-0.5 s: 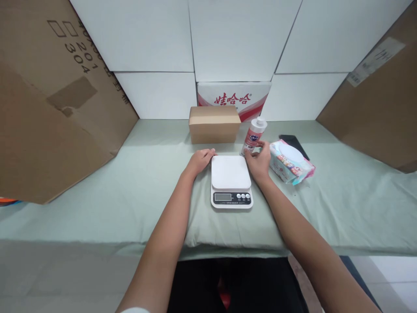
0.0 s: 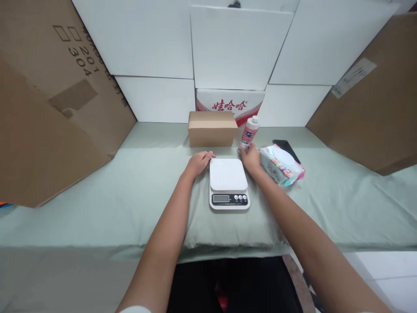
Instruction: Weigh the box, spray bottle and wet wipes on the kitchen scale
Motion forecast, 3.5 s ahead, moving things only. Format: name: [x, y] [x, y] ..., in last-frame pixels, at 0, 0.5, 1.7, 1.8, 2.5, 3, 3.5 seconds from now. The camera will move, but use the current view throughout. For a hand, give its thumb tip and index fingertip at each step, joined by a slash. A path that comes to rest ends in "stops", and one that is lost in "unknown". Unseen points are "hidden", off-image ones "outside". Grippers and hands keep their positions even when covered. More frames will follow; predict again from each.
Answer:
white and pink spray bottle: [249, 133] [249, 124] stops
pack of wet wipes: [281, 165] [281, 165] [228, 164] [224, 167] [232, 168] [236, 166] [297, 166]
left hand: [211, 152]/[215, 159] [212, 152]/[213, 161] [214, 155]/[214, 164] [213, 156]/[215, 163] [216, 155]/[222, 153] [233, 177]/[216, 149] [292, 158]/[278, 149]
right hand: [241, 149]/[245, 147] [237, 136]/[242, 135] [236, 175]/[225, 150] [232, 177]/[220, 156] [239, 182]/[244, 151] [240, 179]/[244, 153] [289, 176]/[308, 162]

